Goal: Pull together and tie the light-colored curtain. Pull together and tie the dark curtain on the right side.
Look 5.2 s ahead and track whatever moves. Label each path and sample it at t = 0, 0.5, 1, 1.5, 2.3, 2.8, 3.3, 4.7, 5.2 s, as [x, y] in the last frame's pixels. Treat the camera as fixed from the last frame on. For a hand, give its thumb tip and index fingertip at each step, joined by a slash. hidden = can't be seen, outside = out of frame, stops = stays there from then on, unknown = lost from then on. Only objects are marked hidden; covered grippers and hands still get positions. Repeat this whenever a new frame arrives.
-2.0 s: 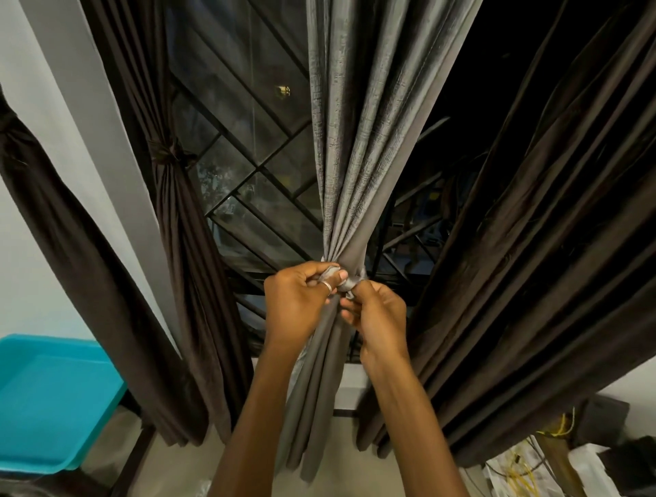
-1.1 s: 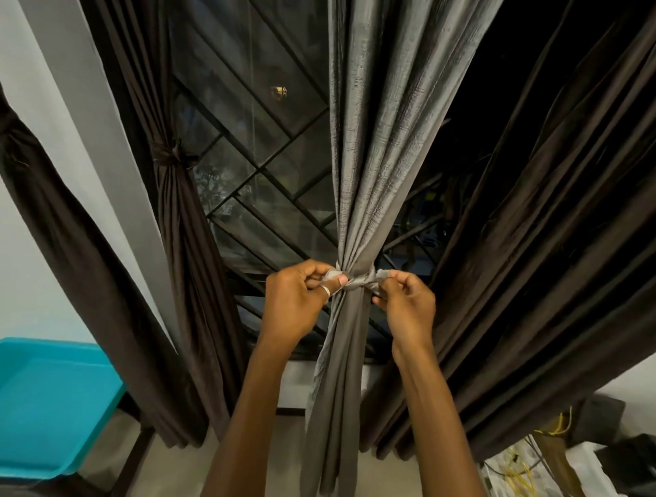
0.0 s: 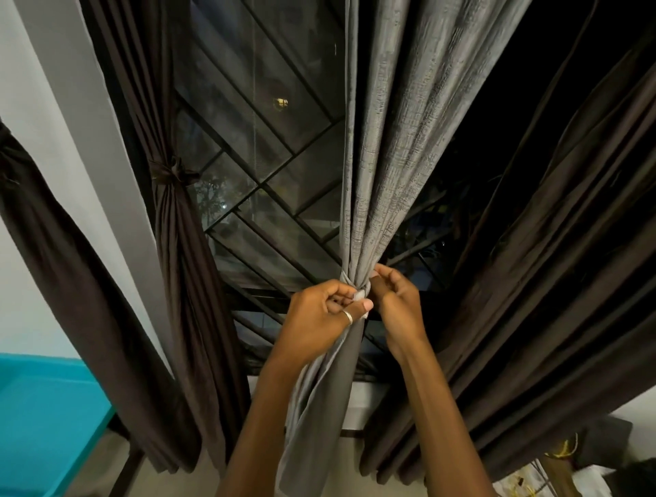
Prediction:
dark brown curtain: [518, 256] [518, 256] [518, 256] [518, 256] [579, 234] [561, 235] [555, 236] [587, 241] [580, 238]
left hand: [368, 304]/[361, 297] [363, 292]/[360, 288] [401, 300]/[400, 297] [454, 295]/[456, 294] [498, 258]/[481, 250] [486, 253]/[475, 252] [435, 245]/[421, 249] [512, 260]/[506, 286] [478, 249]/[474, 284]
right hand: [371, 278]/[367, 269] [384, 292]/[382, 281] [475, 324]/[470, 315] [505, 278]/[532, 271] [472, 297]/[468, 291] [537, 261]/[558, 252] [607, 274]/[609, 273] [507, 294]/[506, 276] [612, 277]/[615, 279]

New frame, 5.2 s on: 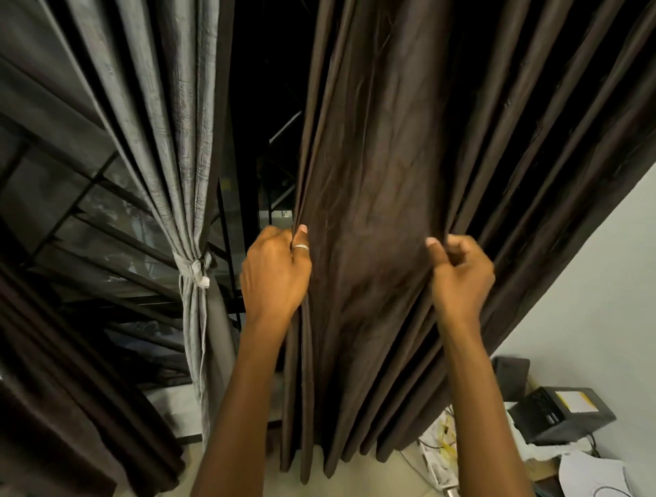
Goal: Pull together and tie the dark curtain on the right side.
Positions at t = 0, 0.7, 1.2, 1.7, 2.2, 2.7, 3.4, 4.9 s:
dark brown curtain: [374, 205] [409, 200] [428, 206] [435, 198] [419, 195] [402, 191] [410, 183] [395, 175]
left hand: [298, 227]/[293, 264] [368, 245]/[359, 281] [421, 246]/[407, 284] [414, 246]/[401, 291] [371, 237]/[359, 279] [398, 260]/[389, 277] [390, 254]/[377, 221] [383, 224]/[380, 212]
right hand: [433, 239]/[436, 240] [372, 268]/[366, 270] [409, 281]/[403, 296] [467, 238]/[490, 218] [481, 247]/[493, 262] [409, 252]/[411, 272] [426, 247]/[425, 268] [471, 192]/[409, 183]

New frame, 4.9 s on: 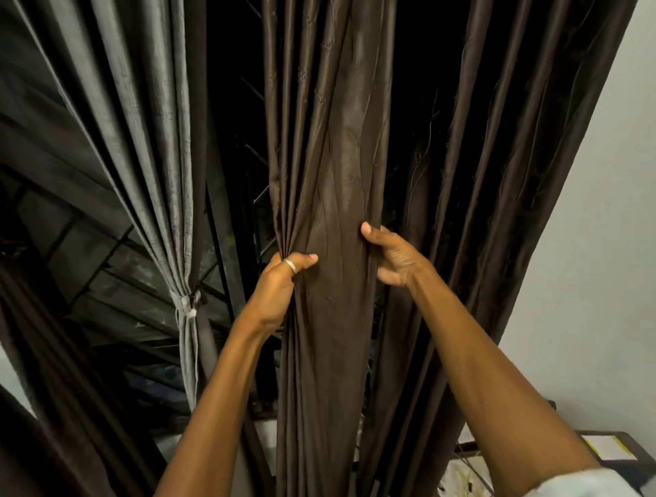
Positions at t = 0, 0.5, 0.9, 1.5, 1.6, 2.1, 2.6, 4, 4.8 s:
dark brown curtain: [328, 220] [320, 223] [335, 215] [336, 217] [335, 214] [337, 217] [329, 211] [353, 204] [350, 204]
left hand: [312, 257]/[313, 249] [300, 253]/[300, 247] [324, 258]/[318, 240] [334, 249]/[306, 222] [330, 244]/[315, 220] [334, 243]/[329, 213] [329, 235]/[305, 214] [354, 250]/[350, 227] [342, 239]/[347, 228]
right hand: [359, 229]/[336, 225] [338, 259]/[332, 240] [338, 247]/[340, 249] [341, 246]/[334, 259] [341, 244]/[331, 253] [347, 249]/[337, 248] [343, 239]/[342, 242] [366, 246]/[357, 230] [357, 272]/[356, 260]

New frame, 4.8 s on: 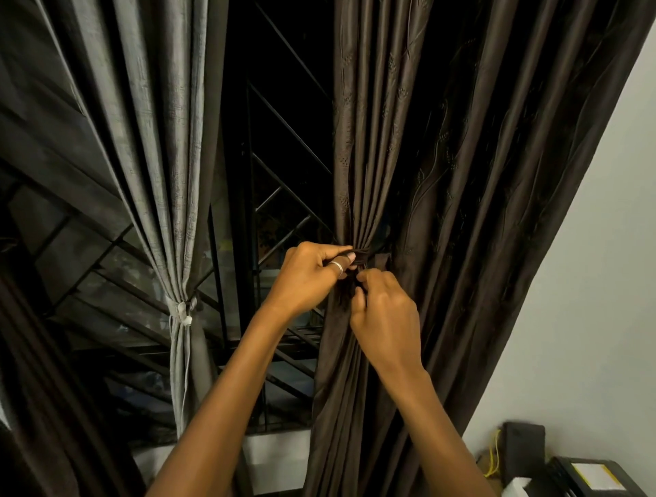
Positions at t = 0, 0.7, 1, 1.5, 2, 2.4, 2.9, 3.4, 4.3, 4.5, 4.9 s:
dark brown curtain: [358, 220] [359, 209] [358, 205] [362, 208] [359, 206] [364, 203] [363, 204] [357, 213] [357, 218] [356, 220] [354, 212]
left hand: [349, 255]/[353, 244] [345, 251]/[356, 235] [343, 249]/[355, 232] [339, 255]/[354, 256] [340, 241]/[349, 235] [346, 244]/[353, 232] [346, 242]/[356, 235] [343, 240]/[346, 243] [322, 249]/[322, 240] [321, 247]/[320, 242] [334, 257]/[315, 235]
right hand: [361, 290]/[361, 277] [374, 237]/[363, 234] [366, 238]/[366, 226] [360, 269]/[342, 232] [348, 255]/[343, 228] [348, 266]/[345, 233] [353, 265]/[348, 223] [359, 268]/[363, 265] [392, 258]/[391, 263] [384, 262]/[384, 265] [370, 267]/[374, 263]

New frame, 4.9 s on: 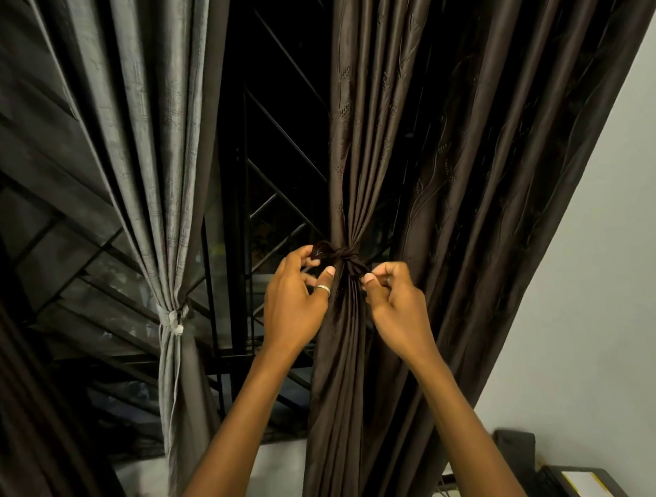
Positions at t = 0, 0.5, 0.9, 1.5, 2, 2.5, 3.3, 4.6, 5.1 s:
dark brown curtain: [351, 220] [334, 216] stops
dark brown curtain: [466, 244] [466, 244] [466, 244] [482, 250] [480, 252] [454, 246] [493, 250] [462, 253] [493, 253]
left hand: [331, 267]/[311, 244] [345, 283]/[346, 276] [376, 285]/[379, 283] [432, 270]/[415, 274] [394, 269]/[392, 289] [360, 259]/[355, 270] [443, 274]/[427, 301] [389, 253]/[385, 281] [439, 267]/[436, 295]
right hand: [367, 277]/[371, 273] [399, 293]/[403, 288] [415, 280]/[431, 277] [392, 297]/[393, 288] [419, 290]/[419, 281] [492, 276]/[499, 288] [430, 291]/[425, 298] [503, 275]/[510, 285] [440, 280]/[437, 283]

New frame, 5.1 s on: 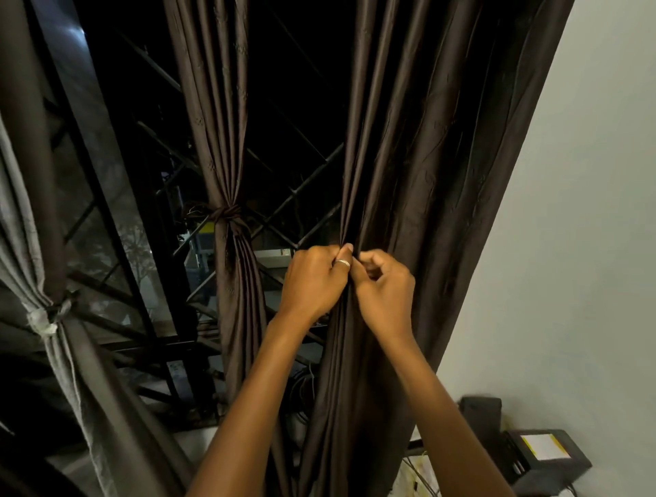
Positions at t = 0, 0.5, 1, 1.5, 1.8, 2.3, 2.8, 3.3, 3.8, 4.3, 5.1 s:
dark brown curtain: [405, 225] [415, 223] [411, 219] [404, 220] [396, 226] [386, 222] [389, 216] [373, 214] [381, 218] [385, 221] [385, 222]
left hand: [348, 244]/[342, 277] [358, 236]/[341, 272] [343, 238]/[332, 273] [319, 233]/[307, 269] [349, 242]/[332, 278] [371, 245]/[360, 281] [370, 239]/[359, 251] [352, 241]/[365, 233] [357, 243]/[348, 259] [382, 286]/[374, 239] [373, 269]/[366, 257]
right hand: [353, 259]/[349, 263] [357, 265]/[351, 281] [451, 252]/[480, 244] [479, 247]/[486, 270] [428, 259]/[441, 285] [376, 273]/[366, 284] [372, 272]/[357, 263] [370, 243]/[367, 225] [373, 243]/[382, 232] [381, 254]/[375, 263] [377, 260]/[377, 263]

